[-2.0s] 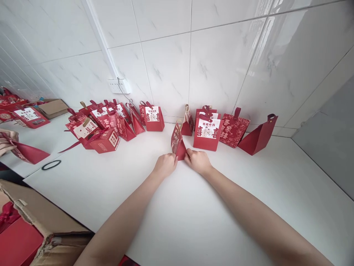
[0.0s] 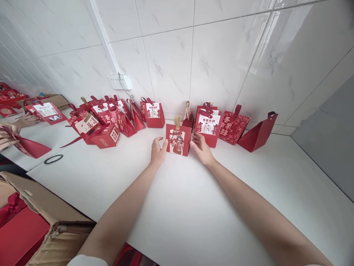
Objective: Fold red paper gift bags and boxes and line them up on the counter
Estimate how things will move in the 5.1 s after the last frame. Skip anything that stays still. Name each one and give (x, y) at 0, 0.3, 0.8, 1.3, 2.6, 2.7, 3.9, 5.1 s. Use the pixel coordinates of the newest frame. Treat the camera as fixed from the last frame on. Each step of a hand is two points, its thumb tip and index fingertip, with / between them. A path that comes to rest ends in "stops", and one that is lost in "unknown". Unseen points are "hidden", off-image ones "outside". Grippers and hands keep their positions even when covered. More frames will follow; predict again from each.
red gift bag with gold ribbon loop: (178, 140) (180, 141) (180, 146) (178, 142) (180, 143) (180, 142) (179, 143) (179, 148)
left hand: (166, 141)/(164, 139) (171, 142)/(175, 142) (170, 141)/(176, 144) (168, 141)/(170, 145) (171, 151)/(171, 151) (170, 147)/(169, 147) (171, 147)/(172, 137) (166, 139)/(164, 136)
right hand: (191, 143)/(195, 133) (190, 143)/(188, 138) (191, 141)/(188, 141) (190, 142)/(190, 144) (192, 147)/(192, 147) (191, 147)/(191, 148) (189, 149)/(188, 140) (192, 141)/(192, 134)

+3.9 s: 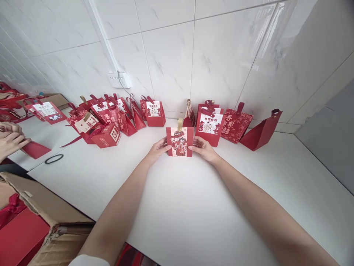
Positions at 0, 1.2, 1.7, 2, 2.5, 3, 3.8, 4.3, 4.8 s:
left hand: (172, 146)/(173, 136) (167, 138)/(165, 135) (179, 156)/(176, 137) (179, 156)/(177, 139) (170, 140)/(169, 134) (174, 142)/(172, 133) (181, 158)/(169, 133) (182, 158)/(168, 133) (185, 159)/(171, 134)
right hand: (190, 147)/(189, 139) (193, 140)/(193, 132) (185, 154)/(183, 139) (186, 153)/(184, 138) (190, 141)/(185, 137) (178, 160)/(176, 142) (186, 149)/(187, 151) (186, 149)/(188, 152) (188, 147)/(191, 151)

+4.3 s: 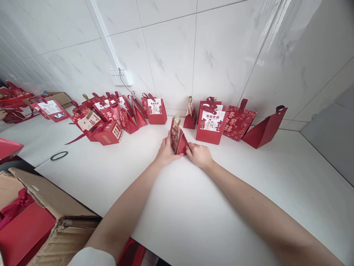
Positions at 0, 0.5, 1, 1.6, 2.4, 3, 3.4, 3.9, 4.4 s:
red gift bag with gold ribbon loop: (178, 140) (181, 140) (182, 139) (183, 134) (179, 137) (179, 135) (180, 137) (181, 139) (181, 140)
left hand: (183, 155)/(169, 130) (186, 157)/(173, 131) (184, 155)/(174, 132) (180, 146)/(177, 144) (169, 145)/(169, 144) (170, 145)/(168, 143) (173, 144)/(171, 134) (172, 143)/(173, 137) (173, 143)/(172, 140)
right hand: (187, 147)/(189, 150) (189, 144)/(192, 148) (190, 145)/(193, 149) (196, 137)/(195, 132) (191, 143)/(192, 142) (192, 143)/(192, 142) (190, 144)/(192, 132) (192, 142)/(189, 135) (192, 141)/(190, 136)

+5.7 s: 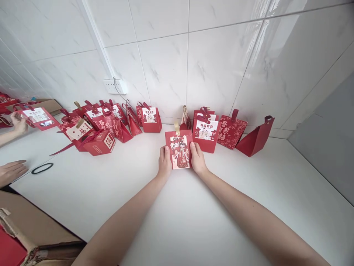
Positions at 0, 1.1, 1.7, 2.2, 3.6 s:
red gift bag with gold ribbon loop: (179, 149) (174, 152) (171, 152) (163, 173) (157, 168)
left hand: (167, 147)/(171, 148) (174, 144)/(172, 139) (173, 144)/(175, 144) (170, 161)/(165, 163) (169, 176)/(150, 169)
right hand: (192, 144)/(188, 145) (201, 142)/(196, 147) (174, 141)/(175, 135) (167, 147)/(166, 147) (180, 164)/(179, 170)

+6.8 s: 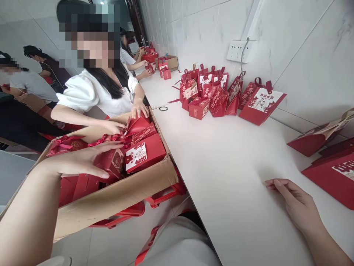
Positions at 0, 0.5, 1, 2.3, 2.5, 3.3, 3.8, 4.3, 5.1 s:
red gift bag with white cartoon card and red ribbon: (336, 176) (336, 176) (336, 176) (319, 152) (306, 176) (302, 168) (298, 162) (304, 168) (304, 168)
left hand: (110, 171)/(121, 145) (132, 160)/(131, 144) (155, 124)/(157, 110) (343, 136)/(349, 127) (353, 151)/(340, 153) (343, 154)/(307, 151) (334, 140)/(298, 141) (340, 152)/(313, 152) (336, 156)/(320, 154)
right hand: (274, 183)/(270, 183) (274, 182)/(268, 183) (274, 177)/(266, 180) outside outside outside/(348, 159) (352, 163)/(334, 150) outside (350, 162)/(338, 162)

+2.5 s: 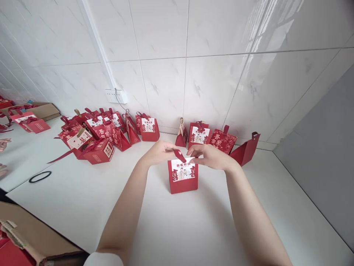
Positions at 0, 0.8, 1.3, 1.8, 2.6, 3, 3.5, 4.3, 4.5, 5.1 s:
red gift bag with white cartoon card and red ribbon: (183, 175) (181, 171) (178, 167) (182, 169) stops
left hand: (181, 153)/(182, 155) (182, 155)/(174, 161) (178, 149)/(170, 156) (182, 154)/(178, 158) (183, 157)/(181, 157) (182, 157)/(182, 157) (183, 152)/(180, 160) (183, 152)/(179, 160) (183, 153)/(181, 159) (184, 155)/(183, 157)
right hand: (192, 160)/(189, 157) (191, 157)/(186, 155) (189, 156)/(181, 153) (188, 156)/(186, 152) (188, 157)/(187, 158) (190, 157)/(187, 155) (188, 157)/(182, 157) (185, 160)/(182, 158) (188, 159)/(184, 158) (191, 157)/(186, 154)

